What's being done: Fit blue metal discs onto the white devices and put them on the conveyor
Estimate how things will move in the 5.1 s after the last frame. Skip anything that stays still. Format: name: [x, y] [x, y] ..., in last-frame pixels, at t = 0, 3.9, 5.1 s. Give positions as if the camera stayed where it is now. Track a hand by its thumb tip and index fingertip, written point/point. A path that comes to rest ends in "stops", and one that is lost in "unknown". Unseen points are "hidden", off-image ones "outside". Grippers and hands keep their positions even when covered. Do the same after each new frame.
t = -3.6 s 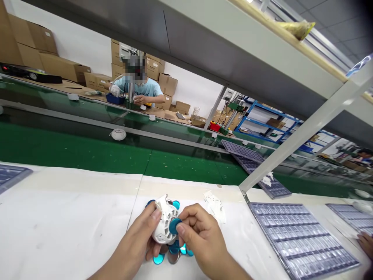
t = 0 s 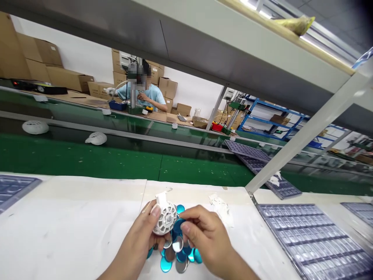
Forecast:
white round device: [164, 217] [101, 166] [101, 166]
left hand: [162, 206]/[168, 205] [155, 206]/[163, 203] [160, 204]/[171, 205]
right hand: [184, 223]/[180, 221] [185, 220]/[186, 198] [189, 232]/[189, 230]

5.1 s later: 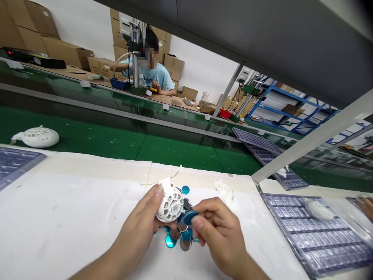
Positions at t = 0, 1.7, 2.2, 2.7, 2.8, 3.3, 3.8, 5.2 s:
white round device: [170, 205] [176, 224] [167, 161] [163, 133] stops
white round device: [319, 209] [319, 209] [319, 209] [313, 195] [312, 193] [158, 185] [165, 195] hidden
blue metal disc: [191, 217] [176, 230] hidden hidden hidden [161, 111] hidden hidden
left hand: [164, 187]/[175, 188] [179, 215]/[177, 194] unknown
right hand: [195, 216]/[195, 214] [175, 251]/[170, 206] [266, 182]/[274, 172] unknown

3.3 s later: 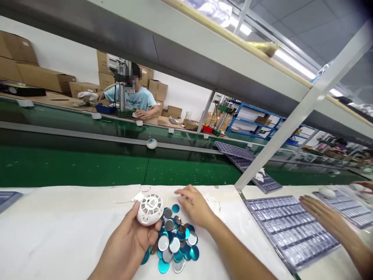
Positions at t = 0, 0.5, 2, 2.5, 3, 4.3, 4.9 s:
white round device: [150, 209] [156, 218] hidden hidden [96, 144] stops
white round device: hidden [296, 207] [296, 207] [303, 198] [250, 197] [164, 224] [166, 227]
left hand: [148, 204]/[156, 206] [152, 208]/[160, 216] unknown
right hand: [178, 204]/[172, 195] [178, 217]/[182, 219] unknown

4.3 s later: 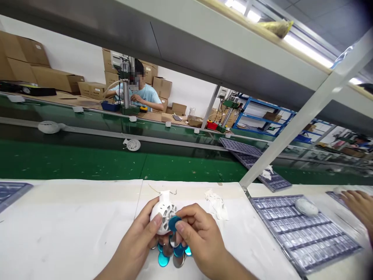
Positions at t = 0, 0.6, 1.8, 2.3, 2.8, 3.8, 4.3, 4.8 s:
white round device: [163, 217] [166, 220] [171, 229] [131, 194] [71, 141] stops
white round device: [307, 207] [307, 207] [307, 207] [307, 207] [311, 205] [143, 205] [146, 208] [153, 213]
blue metal disc: [174, 224] [172, 225] [169, 236] [142, 178] [133, 158] hidden hidden hidden
blue metal disc: hidden hidden hidden hidden hidden [169, 208] [181, 209] [171, 217]
left hand: [162, 209]/[164, 196] [165, 220]/[163, 199] [168, 218]/[169, 204] unknown
right hand: [176, 224]/[175, 223] [172, 224]/[176, 214] [164, 243]/[163, 218] [272, 188]/[277, 182] [303, 196]/[317, 197] [171, 211]/[170, 207] [178, 199]/[177, 207] [170, 217]/[170, 214]

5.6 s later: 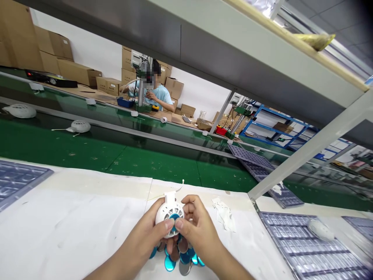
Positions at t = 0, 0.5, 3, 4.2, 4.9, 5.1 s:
white round device: [170, 218] [176, 232] [103, 158] stops
white round device: [321, 229] [321, 229] [310, 219] [160, 209] [165, 217] [165, 217]
blue metal disc: [174, 223] [176, 231] [163, 160] hidden hidden hidden
blue metal disc: hidden hidden hidden [182, 215] [172, 222] [173, 221]
left hand: [176, 217]/[175, 200] [176, 231]/[176, 207] [167, 201]/[162, 202] [156, 194]/[164, 195] [169, 203]/[172, 200] [169, 204]/[171, 198]
right hand: [176, 221]/[180, 207] [180, 232]/[167, 219] [293, 215]/[319, 212] [185, 216]/[185, 216] [175, 220]/[168, 219] [176, 221]/[171, 217]

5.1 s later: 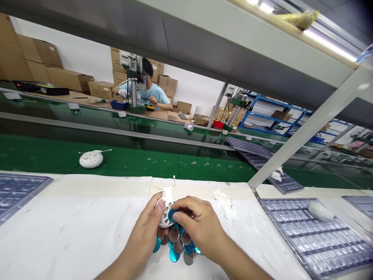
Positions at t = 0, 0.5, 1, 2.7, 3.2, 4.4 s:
white round device: [167, 212] [169, 216] [174, 220] [155, 169] stops
white round device: [321, 211] [321, 211] [321, 211] [304, 203] [159, 202] [169, 216]
blue metal disc: [173, 215] [174, 219] [173, 226] hidden hidden hidden
left hand: [167, 199]/[170, 194] [183, 222]/[180, 200] [174, 222]/[172, 199] unknown
right hand: [175, 215]/[171, 212] [172, 213]/[178, 202] [174, 221]/[166, 208] [291, 200]/[313, 196] [173, 208]/[175, 188] [181, 218]/[178, 218]

